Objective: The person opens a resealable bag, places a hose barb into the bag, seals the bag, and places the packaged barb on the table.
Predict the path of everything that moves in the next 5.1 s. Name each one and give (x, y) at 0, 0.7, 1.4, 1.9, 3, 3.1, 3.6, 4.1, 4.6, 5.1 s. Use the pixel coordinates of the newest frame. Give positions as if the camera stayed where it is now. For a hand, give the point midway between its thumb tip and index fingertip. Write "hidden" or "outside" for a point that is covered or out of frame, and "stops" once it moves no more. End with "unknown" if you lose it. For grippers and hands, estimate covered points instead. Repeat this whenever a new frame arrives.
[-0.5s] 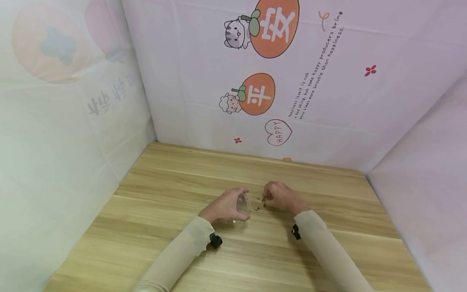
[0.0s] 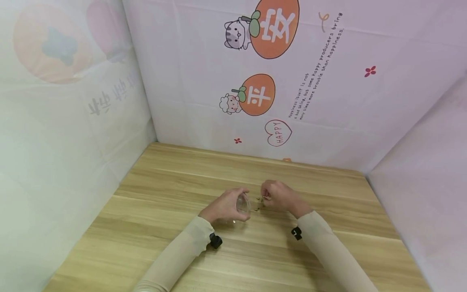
small dark-tipped stick: (262, 199) (254, 199) (249, 198) hidden hidden hidden hidden hidden hidden hidden
right hand: (269, 198) (256, 202) (251, 200) (263, 196) (262, 200) (262, 200) (262, 200) (263, 199) (264, 199) (267, 198)

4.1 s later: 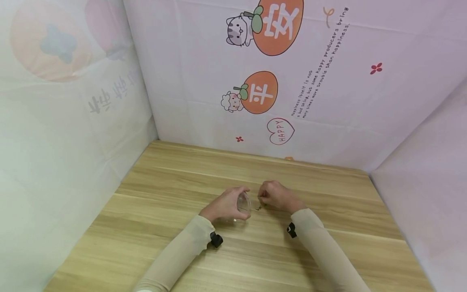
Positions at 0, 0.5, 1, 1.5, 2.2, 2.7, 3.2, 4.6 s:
small dark-tipped stick: (258, 200) (260, 200) (263, 198) (257, 199) (248, 200) hidden hidden hidden
right hand: (265, 199) (266, 198) (269, 197) (260, 199) (250, 201) (261, 196) (269, 198) (271, 200)

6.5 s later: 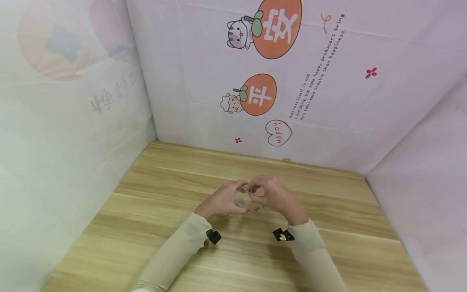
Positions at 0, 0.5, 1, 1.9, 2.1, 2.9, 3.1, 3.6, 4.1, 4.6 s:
small dark-tipped stick: (255, 209) (255, 209) (255, 209) (255, 209) (255, 209) (253, 209) (253, 210) (254, 212) (258, 208) (261, 202)
right hand: (253, 193) (251, 194) (264, 193) (261, 210) (261, 211) (259, 211) (260, 211) (260, 210) (265, 205) (266, 200)

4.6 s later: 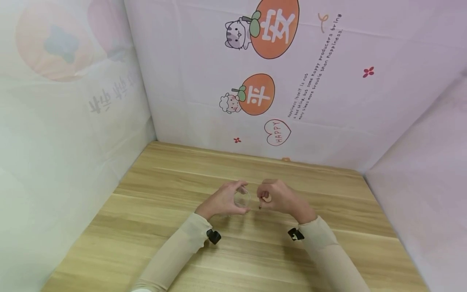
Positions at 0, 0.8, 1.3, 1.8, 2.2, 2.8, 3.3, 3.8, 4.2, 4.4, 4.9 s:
small dark-tipped stick: (260, 201) (248, 195) hidden hidden hidden hidden hidden hidden hidden hidden hidden
right hand: (265, 200) (253, 196) (251, 191) (263, 191) (267, 193) (266, 199) (264, 202) (265, 203) (266, 200) stops

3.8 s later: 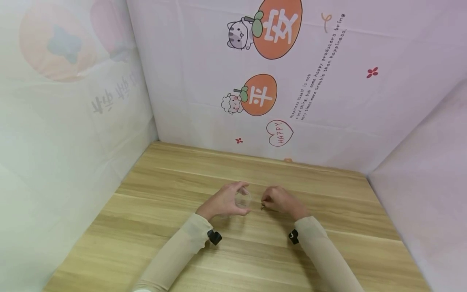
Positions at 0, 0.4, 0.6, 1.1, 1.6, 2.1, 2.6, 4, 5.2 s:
small dark-tipped stick: (262, 202) (262, 201) (262, 201) (262, 197) (258, 194) (249, 194) hidden hidden hidden
right hand: (267, 204) (268, 201) (268, 201) (268, 198) (262, 195) (253, 195) (256, 194) (270, 208) (268, 207)

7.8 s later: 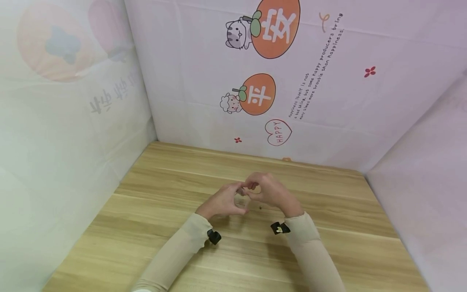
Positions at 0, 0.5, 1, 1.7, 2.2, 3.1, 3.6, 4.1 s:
right hand: (250, 192) (261, 193) (266, 199) (266, 209) (265, 208) (265, 208) (267, 206) (266, 202)

